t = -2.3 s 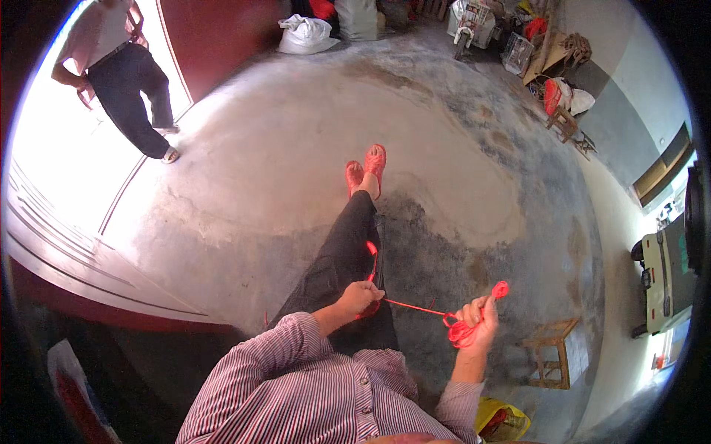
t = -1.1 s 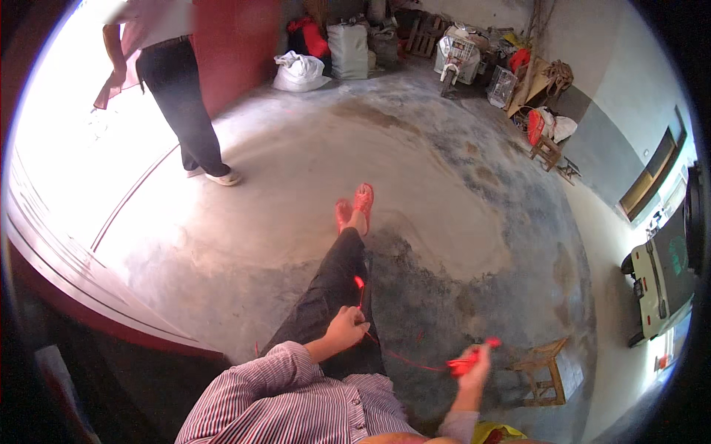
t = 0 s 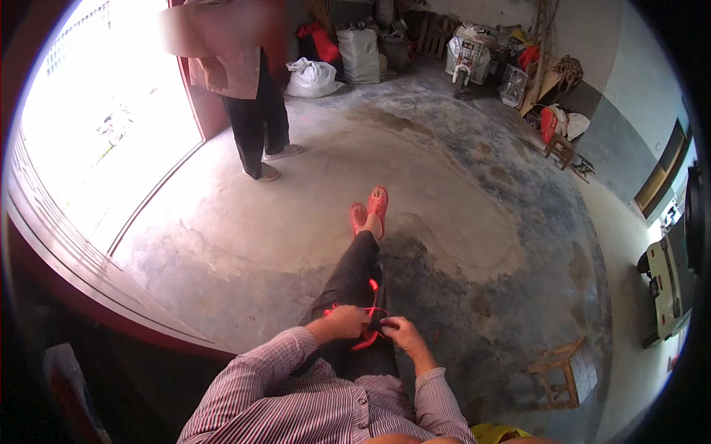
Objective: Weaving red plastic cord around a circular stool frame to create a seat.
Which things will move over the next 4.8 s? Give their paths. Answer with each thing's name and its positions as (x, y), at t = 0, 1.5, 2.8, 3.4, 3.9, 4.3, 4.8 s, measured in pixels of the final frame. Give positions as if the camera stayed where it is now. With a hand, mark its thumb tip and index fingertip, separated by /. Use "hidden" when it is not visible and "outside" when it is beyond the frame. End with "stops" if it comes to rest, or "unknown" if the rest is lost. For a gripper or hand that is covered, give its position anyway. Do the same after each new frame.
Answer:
bundle of red plastic cord: (337, 313) (413, 336) (418, 329) (383, 335) (433, 351) (399, 358) (335, 323)
left hand: (359, 329)/(361, 327) (369, 338)/(367, 321) (382, 314)/(381, 326) (367, 330)/(366, 334) (367, 334)/(367, 338) (396, 345)/(405, 339) (355, 339)/(360, 333)
right hand: (386, 325)/(385, 321) (403, 328)/(402, 328) (427, 326)/(430, 311) (380, 334)/(377, 335) (429, 347)/(429, 354) (401, 346)/(386, 348) (372, 338)/(374, 329)

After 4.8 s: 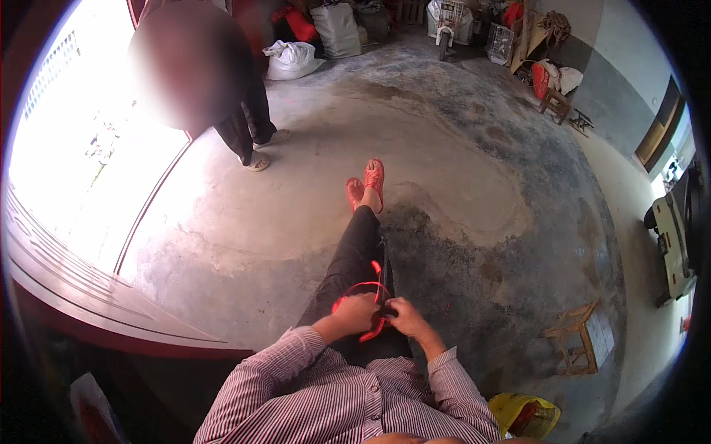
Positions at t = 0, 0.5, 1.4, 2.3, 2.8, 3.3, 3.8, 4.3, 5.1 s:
bundle of red plastic cord: (347, 303) (406, 301) (415, 322) (380, 318) (513, 303) (420, 320) (409, 331) (341, 307) (487, 359)
left hand: (368, 317)/(373, 310) (372, 305)/(374, 289) (385, 314)/(382, 298) (365, 294)/(360, 297) (381, 302)/(381, 310) (382, 312)/(387, 315) (402, 322)/(405, 315) (365, 317)/(368, 314) (385, 315)/(384, 286)
right hand: (386, 314)/(387, 305) (422, 303)/(424, 300) (408, 316)/(409, 308) (389, 316)/(393, 305) (528, 286)/(517, 296) (412, 315)/(416, 324) (413, 320)/(399, 331) (385, 321)/(386, 312) (531, 320)/(509, 333)

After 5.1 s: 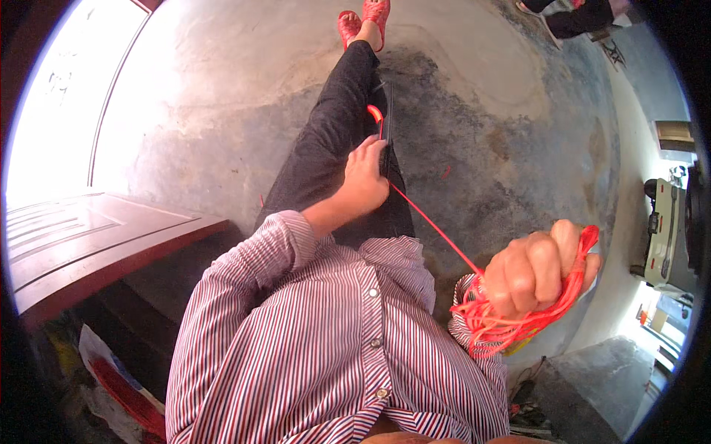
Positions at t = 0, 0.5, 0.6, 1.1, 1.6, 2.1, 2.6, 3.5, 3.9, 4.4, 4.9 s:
bundle of red plastic cord: (533, 300) (353, 196) (361, 181) (495, 188) (501, 224) (351, 154) (381, 178) (512, 291) (386, 200) (427, 174) (544, 262)
metal stool frame partly wrapped in red cord: (380, 150) (376, 152) (376, 151) (375, 152) (376, 151) (378, 153) (378, 153) (385, 157) (379, 165) stops
left hand: (380, 176)/(381, 139) (370, 173)/(362, 179) (361, 157)/(355, 157) (377, 157)/(373, 167) (375, 170)/(373, 171) (358, 128)/(364, 119) (367, 173)/(371, 164) (381, 191)/(384, 156) (371, 183)/(367, 189) (385, 162)/(384, 173) (372, 183)/(375, 187)
right hand: (601, 272)/(568, 272) (383, 186)/(383, 177) (383, 180)/(386, 168) (524, 166)/(506, 168) (528, 204)/(510, 203) (441, 173)/(420, 171) (387, 183)/(389, 182) (580, 299)/(560, 264) (402, 203)/(400, 190) (448, 165)/(442, 156) (581, 262)/(571, 259)

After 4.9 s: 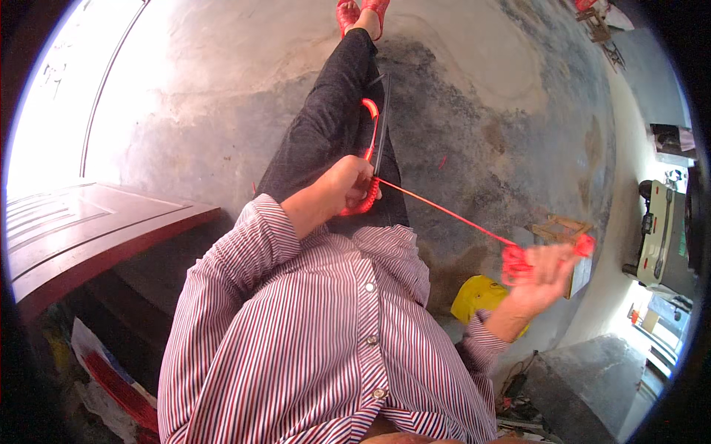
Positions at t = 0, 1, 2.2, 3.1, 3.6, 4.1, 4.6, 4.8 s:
bundle of red plastic cord: (539, 259) (393, 193) (507, 244) (363, 188) (504, 188) (533, 230) (401, 179) (408, 188)
metal stool frame partly wrapped in red cord: (374, 152) (400, 150) (381, 159) (384, 155) (385, 159) (382, 157) (386, 150) (395, 135)
left hand: (369, 172)/(371, 177) (398, 175)/(406, 166) (377, 172)/(382, 161) (373, 173)/(366, 178) (384, 153)/(382, 168) (376, 167)/(376, 170) (390, 140)/(393, 158) (409, 139)/(403, 154)
right hand: (576, 260)/(566, 257) (415, 163)/(393, 180) (545, 200)/(522, 214) (389, 186)/(389, 176) (538, 167)/(525, 164) (553, 215)/(545, 221) (385, 171)/(381, 181) (394, 178)/(391, 190)

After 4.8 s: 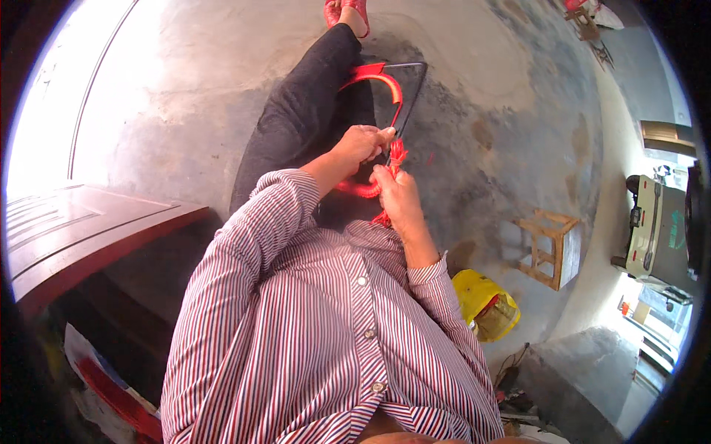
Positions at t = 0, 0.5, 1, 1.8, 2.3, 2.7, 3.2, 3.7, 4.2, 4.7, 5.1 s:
bundle of red plastic cord: (392, 178) (423, 188) (346, 141) (501, 246) (504, 215) (352, 174) (446, 155) (484, 254) (487, 196) (461, 183) (448, 178)
metal stool frame partly wrapped in red cord: (378, 124) (376, 128) (376, 128) (375, 133) (374, 129) (376, 130) (385, 128) (379, 128) (410, 123) stops
left hand: (391, 129)/(386, 145) (381, 141)/(376, 130) (339, 121)/(350, 110) (368, 159)/(373, 147) (383, 150)/(381, 144) (356, 152)/(350, 154) (381, 140)/(378, 151) (367, 160)/(371, 157) (363, 146)/(360, 139) (435, 184)/(445, 167) (430, 170)/(424, 163)
right hand: (377, 168)/(374, 180) (438, 168)/(421, 171) (429, 154)/(417, 153) (538, 212)/(512, 222) (503, 207)/(524, 182) (377, 168)/(376, 161) (478, 148)/(462, 144) (505, 240)/(491, 241) (523, 191)/(507, 195) (485, 174)/(469, 182) (452, 164)/(442, 165)

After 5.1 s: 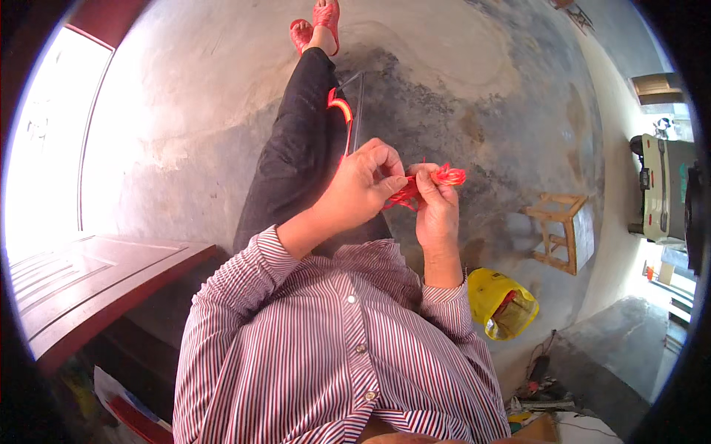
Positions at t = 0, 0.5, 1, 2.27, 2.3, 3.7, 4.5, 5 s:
bundle of red plastic cord: (422, 185) (478, 189) (509, 216) (514, 223) (528, 235) (373, 190) (561, 214) (417, 179)
metal stool frame partly wrapped in red cord: (345, 135) (345, 135) (345, 135) (348, 151) stops
left hand: (402, 181)/(394, 175) (349, 150)/(349, 159) (341, 162)/(344, 164) (348, 180)/(355, 167) (347, 181)/(354, 168) (335, 161)/(328, 167) (351, 166)/(348, 171) (348, 164)/(356, 161)
right hand: (425, 170)/(415, 173) (498, 175)/(482, 171) (540, 201)/(506, 202) (546, 216)/(542, 210) (563, 222)/(560, 219) (383, 190)/(375, 185) (586, 207)/(577, 213) (409, 174)/(409, 180)

